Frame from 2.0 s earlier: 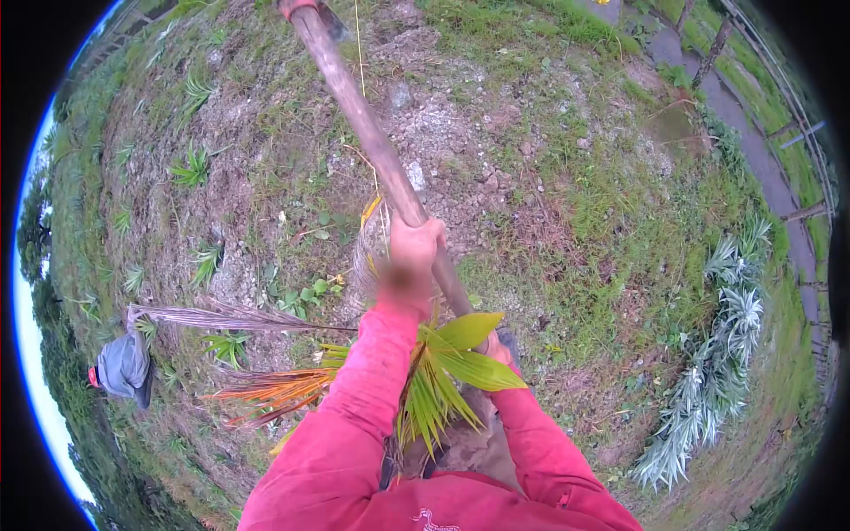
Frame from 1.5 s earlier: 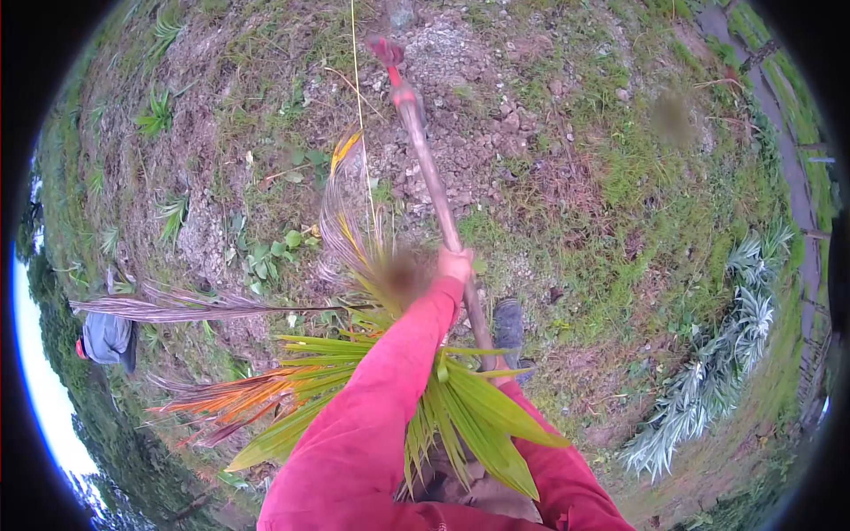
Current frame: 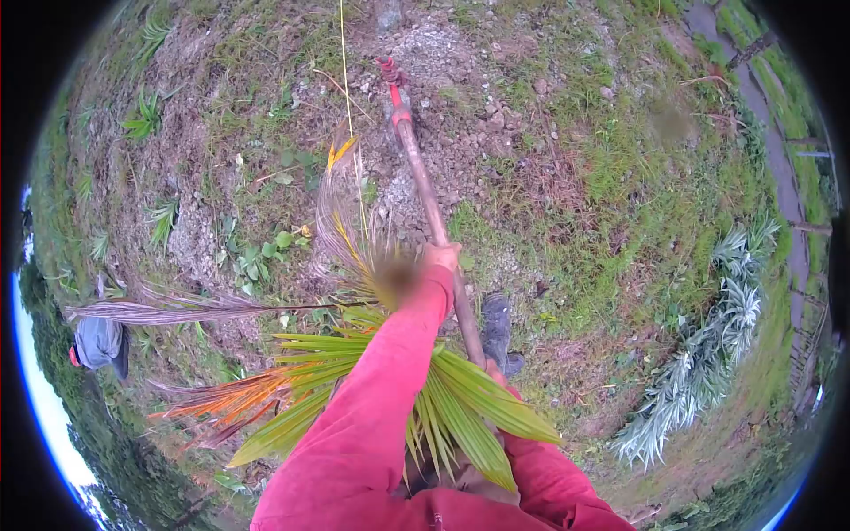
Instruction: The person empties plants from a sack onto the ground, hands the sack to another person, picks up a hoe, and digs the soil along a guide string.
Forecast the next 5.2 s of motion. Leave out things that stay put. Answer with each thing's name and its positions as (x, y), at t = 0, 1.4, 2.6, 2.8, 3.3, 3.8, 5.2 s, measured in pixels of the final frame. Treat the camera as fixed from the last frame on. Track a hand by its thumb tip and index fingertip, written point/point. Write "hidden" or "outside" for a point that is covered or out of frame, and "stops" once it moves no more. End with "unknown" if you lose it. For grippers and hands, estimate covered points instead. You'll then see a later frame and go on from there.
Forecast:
wooden-handled hoe with red pick head: (429, 199) (421, 188) (435, 221) (509, 246) (582, 351) (562, 389) (560, 511)
left hand: (457, 249)/(443, 249) (443, 222)/(441, 224) (491, 313)/(483, 312) (550, 337)/(535, 328) (469, 490)/(469, 482) (468, 520)/(472, 515) (435, 470)/(402, 457)
right hand: (466, 383)/(477, 372) (459, 389)/(467, 366) (497, 433)/(508, 421) (547, 458)/(557, 446) (585, 450)/(594, 440) (575, 428)/(578, 426) (576, 529)/(587, 517)

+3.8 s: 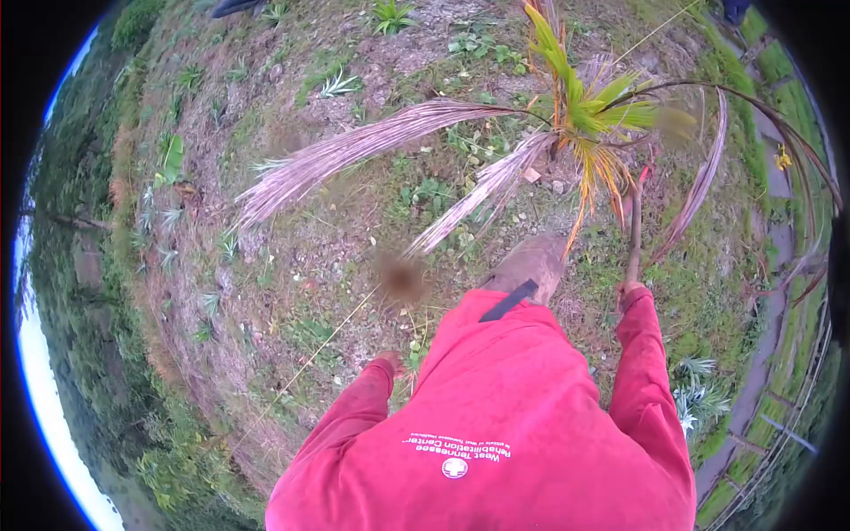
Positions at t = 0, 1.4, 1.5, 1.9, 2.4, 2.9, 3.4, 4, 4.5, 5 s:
wooden-handled hoe with red pick head: (636, 226) (616, 296) (619, 298) (623, 288) (635, 262) (634, 258) (640, 257) (613, 290) (575, 280) (479, 278)
left hand: (396, 349)/(400, 351) (560, 167)/(540, 144) (552, 152)/(526, 130) (588, 138)/(573, 127) (581, 127)/(566, 120) (647, 116)/(630, 106) (653, 88)/(642, 85) (484, 187)/(477, 187) (469, 233)/(466, 235) (463, 305)/(456, 322)
right hand: (607, 290)/(608, 293) (611, 347)/(619, 344) (616, 345)/(623, 342) (625, 332)/(632, 332) (647, 318)/(650, 321) (649, 313)/(653, 313) (646, 316)/(648, 318) (602, 350)/(610, 343) (544, 330)/(553, 334) (443, 337)/(451, 333)

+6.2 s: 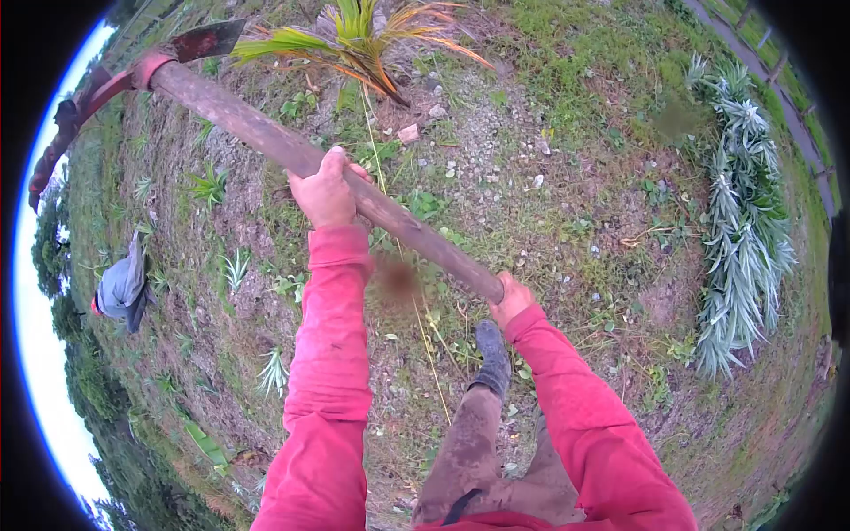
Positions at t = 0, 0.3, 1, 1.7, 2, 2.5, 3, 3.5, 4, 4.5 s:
wooden-handled hoe with red pick head: (276, 142) (445, 242) (404, 237) (430, 240) (433, 263) (427, 231) (409, 244) (422, 262) (413, 277) (461, 354)
left hand: (347, 154)/(329, 155) (459, 248)/(454, 250) (448, 278)/(440, 273) (437, 227)/(437, 230) (456, 290)/(452, 288) (442, 240)/(437, 240) (441, 264)/(435, 261) (447, 288)/(441, 284) (426, 293)/(407, 280) (480, 375)/(477, 374)
right hand: (495, 301)/(502, 286) (503, 369)/(514, 360) (495, 394)/(503, 385) (457, 362)/(472, 353) (488, 408)/(498, 397) (478, 363)/(486, 353) (488, 381)/(497, 371) (479, 419)/(491, 409) (476, 408)/(481, 395) (490, 490)/(501, 479)

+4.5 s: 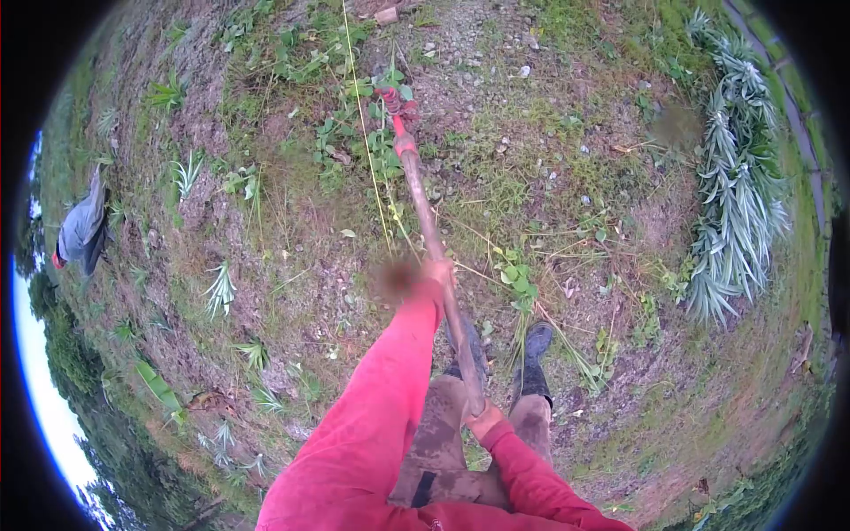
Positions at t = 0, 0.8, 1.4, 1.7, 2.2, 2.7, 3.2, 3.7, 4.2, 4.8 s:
wooden-handled hoe with red pick head: (429, 228) (415, 218) (425, 267) (427, 313) (260, 263) (408, 283) (427, 298) (402, 220) (426, 314) (433, 306)
left hand: (453, 260)/(449, 260) (439, 248)/(428, 237) (449, 309)/(445, 309) (459, 363)/(448, 351) (159, 209)/(124, 164) (445, 312)/(443, 309) (446, 339)/(443, 333) (432, 269)/(421, 257) (454, 372)/(447, 362) (450, 345)/(445, 337)
right hand: (467, 419)/(481, 404) (454, 378)/(461, 365) (447, 437)/(462, 425) (465, 480)/(480, 466) (367, 355)/(386, 325) (422, 422)/(430, 411) (444, 444)/(459, 431) (441, 386)/(454, 372) (458, 467)/(471, 456) (450, 449)/(463, 437)

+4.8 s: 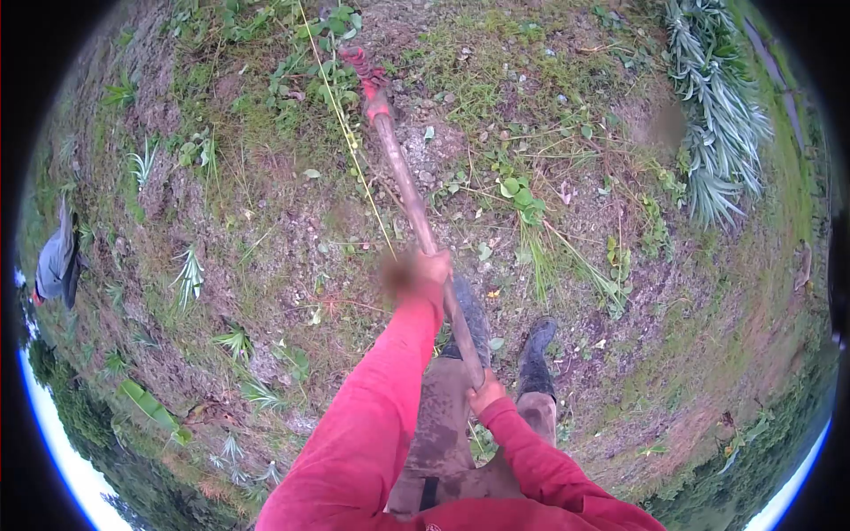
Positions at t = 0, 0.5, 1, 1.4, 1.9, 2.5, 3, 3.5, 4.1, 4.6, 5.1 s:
wooden-handled hoe with red pick head: (416, 212) (382, 235) (407, 308) (485, 364) (460, 392) (461, 353) (465, 374) (453, 424) (466, 363) (464, 361) (449, 330)
left hand: (444, 259)/(436, 251) (466, 333)/(438, 305) (462, 365)/(436, 348) (500, 368)/(494, 368) (510, 440)/(499, 426) (484, 382)/(468, 371) (482, 384)/(475, 380) (498, 468)/(480, 451) (484, 373)/(480, 372) (491, 410)/(482, 401) (477, 359)/(465, 350)
right hand: (470, 394)/(484, 376) (497, 437)/(508, 416) (480, 428)/(491, 408) (500, 480)/(506, 467) (518, 489)/(531, 472) (498, 458)/(504, 442) (491, 485)/(502, 471) (500, 490)/(510, 478) (498, 474)/(507, 460) (500, 487)/(510, 475) (496, 433)/(502, 422)

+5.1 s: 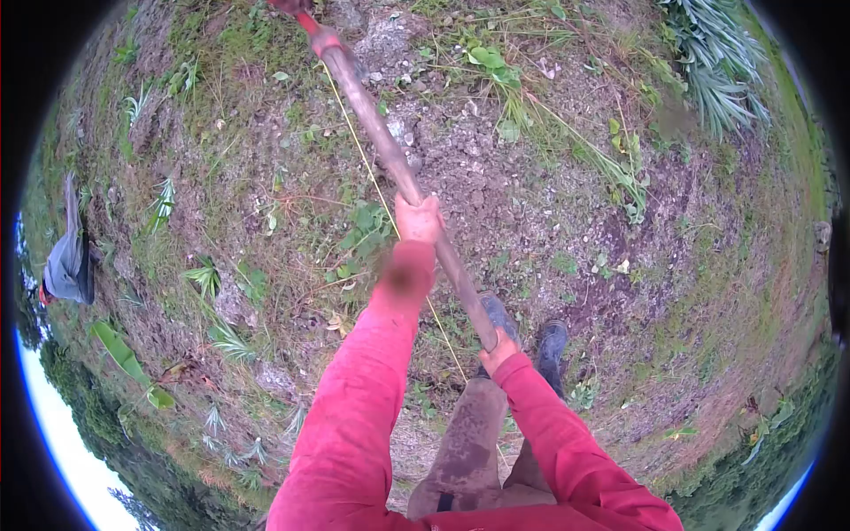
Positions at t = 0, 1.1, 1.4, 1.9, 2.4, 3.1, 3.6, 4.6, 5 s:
wooden-handled hoe with red pick head: (394, 162) (452, 229) (403, 223) (448, 271) (475, 417) (492, 376) (496, 392) (486, 374) (483, 414)
left hand: (435, 198)/(417, 189) (478, 281)/(467, 277) (461, 293)/(450, 282) (477, 311)/(471, 306) (549, 479)/(529, 461) (516, 389)/(499, 380) (517, 413)/(512, 406) (510, 407)/(499, 399) (501, 399)/(499, 397)
right hand: (483, 353)/(493, 336) (496, 426)/(510, 408) (497, 419)/(510, 403) (497, 457)/(511, 440) (550, 486)/(563, 473) (533, 460)/(540, 446) (533, 492)/(542, 479) (520, 478)/(527, 465) (509, 515)/(516, 505)

